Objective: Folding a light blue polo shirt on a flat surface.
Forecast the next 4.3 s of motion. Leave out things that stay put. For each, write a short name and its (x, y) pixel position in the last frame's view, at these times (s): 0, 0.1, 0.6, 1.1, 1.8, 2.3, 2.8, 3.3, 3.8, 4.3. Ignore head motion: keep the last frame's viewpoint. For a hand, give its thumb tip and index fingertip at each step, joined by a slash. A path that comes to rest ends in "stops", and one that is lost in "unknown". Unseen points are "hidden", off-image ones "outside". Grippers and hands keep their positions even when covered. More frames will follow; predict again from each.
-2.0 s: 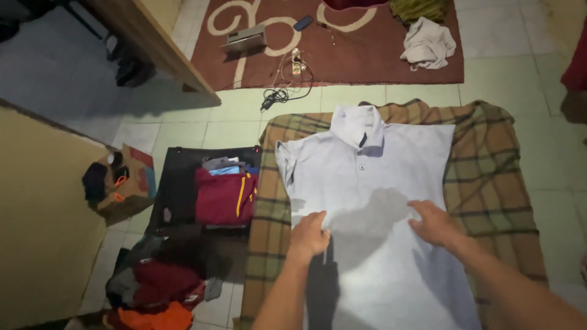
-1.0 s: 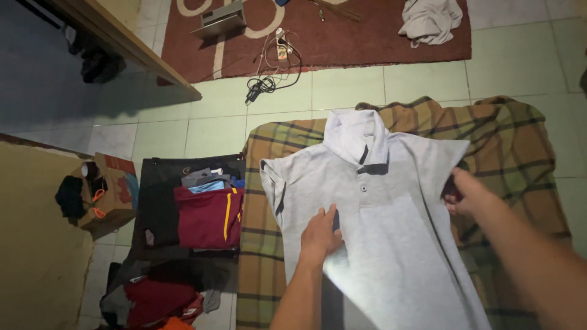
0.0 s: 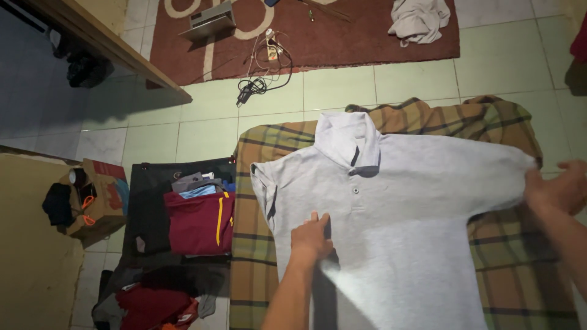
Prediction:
light blue polo shirt: (376, 234) (376, 234) (380, 232) (373, 227) (375, 228) (381, 229) (376, 234) (376, 229) (364, 230) (359, 228)
left hand: (327, 245)/(326, 215) (328, 245)/(326, 215) (331, 244)/(328, 213) (298, 228)/(293, 201) (244, 211)/(236, 209) (278, 200)/(271, 196) (327, 236)/(319, 210) (333, 243)/(325, 202) stops
right hand: (530, 174)/(559, 174) (529, 177)/(563, 174) (521, 187)/(544, 192) (376, 237)/(374, 196) (380, 238)/(376, 199) (383, 237)/(382, 199) (418, 205)/(429, 188) (487, 196)/(526, 180) (404, 196)/(413, 176) (379, 241)/(376, 210)

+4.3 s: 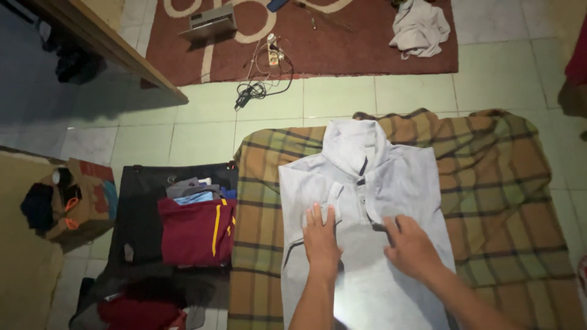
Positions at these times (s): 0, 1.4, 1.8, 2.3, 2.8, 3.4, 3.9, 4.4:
light blue polo shirt: (367, 237) (375, 247) (384, 265) (392, 275) (395, 270) (398, 270) (385, 264) (379, 257)
left hand: (341, 250)/(331, 206) (342, 267)/(338, 239) outside/(347, 314) outside outside outside outside outside
right hand: (387, 251)/(385, 219) (415, 297)/(406, 257) outside/(423, 299) outside outside outside outside outside

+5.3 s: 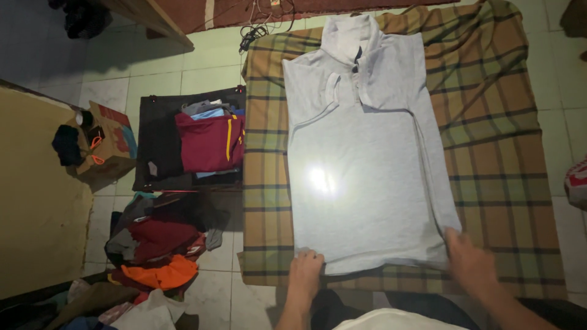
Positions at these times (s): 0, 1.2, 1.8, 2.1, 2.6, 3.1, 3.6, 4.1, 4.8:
light blue polo shirt: (365, 154) (368, 151) (370, 152) (369, 150) (374, 175) (377, 165) (370, 142) (369, 128) (364, 111)
left hand: (312, 271)/(320, 263) (306, 268)/(313, 255) (310, 252)/(307, 247) (303, 255)/(305, 247) (312, 287)/(309, 283) (309, 237)/(304, 237) (301, 173)/(299, 179) (286, 126)/(287, 135) (278, 83)/(276, 92)
right hand: (449, 259)/(450, 236) (455, 274)/(421, 240) (459, 268)/(436, 252) (455, 264)/(442, 251) (459, 288)/(461, 284) (456, 231)/(442, 219) (447, 162)/(447, 157) (449, 110)/(453, 100) (439, 59)/(444, 51)

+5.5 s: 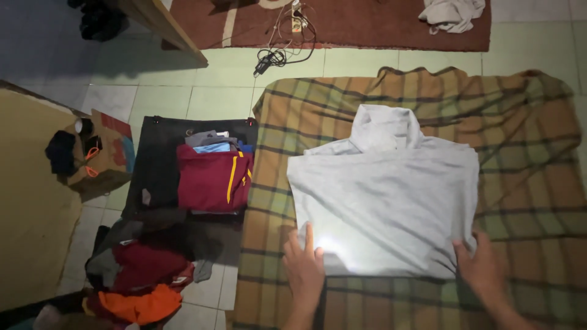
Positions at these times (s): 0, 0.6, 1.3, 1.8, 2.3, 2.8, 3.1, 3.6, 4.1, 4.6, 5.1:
light blue polo shirt: (385, 204) (394, 228) (403, 231) (400, 236) (399, 235) (397, 236) (397, 232) (391, 229) (388, 225) (395, 233) (402, 235)
left hand: (321, 248)/(306, 222) (311, 275)/(301, 269) (309, 283)/(300, 280) (303, 265)/(294, 264) (302, 269)/(293, 269) (316, 286)/(302, 251) (310, 308)/(312, 292) (301, 299)/(305, 289) (304, 296)/(303, 284) (319, 222)/(318, 194) (319, 213)/(315, 184)
right hand: (456, 242)/(474, 234) (493, 289)/(496, 286) (495, 293)/(509, 290) (487, 254)/(495, 255) (484, 261)/(503, 248) (388, 278)/(393, 245) (428, 323)/(421, 287) (450, 318)/(433, 284) (457, 315)/(442, 276) (428, 219)/(432, 184) (433, 214)/(437, 180)

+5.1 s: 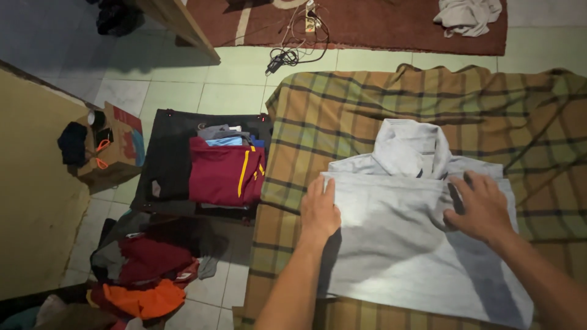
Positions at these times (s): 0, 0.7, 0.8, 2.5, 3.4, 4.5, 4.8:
light blue polo shirt: (417, 231) (410, 227) (407, 225) (411, 240) (539, 45) (404, 253) (406, 258)
left hand: (334, 207)/(331, 179) (334, 243)/(333, 235) (333, 274)/(333, 261) (332, 168)/(330, 172) (240, 26)/(299, 6) outside/(345, 315) outside
right hand: (448, 211)/(453, 177) (476, 258)/(469, 237) (478, 291)/(466, 269) (473, 184)/(474, 178) outside (477, 327)/(482, 304) outside/(484, 315)

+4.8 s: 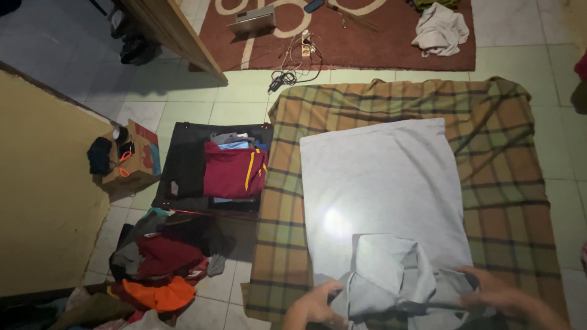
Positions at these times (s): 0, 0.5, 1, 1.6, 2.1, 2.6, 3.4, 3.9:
light blue polo shirt: (385, 222) (392, 222) (385, 170) (380, 172) (387, 188) (395, 229) (396, 226) (387, 212)
left hand: (343, 320)/(340, 290) (341, 269)/(342, 261) (318, 152)/(310, 146) (325, 209)/(308, 182) (311, 226)/(308, 228) (317, 260)/(310, 257) (331, 191)/(321, 182) (314, 185)/(308, 185)
right hand: (459, 298)/(456, 271) (480, 279)/(472, 265) (458, 133)/(478, 116) (437, 208)/(462, 192) (454, 229)/(460, 231) (460, 278)/(486, 266) (470, 258)/(486, 259) (419, 253)/(417, 217)

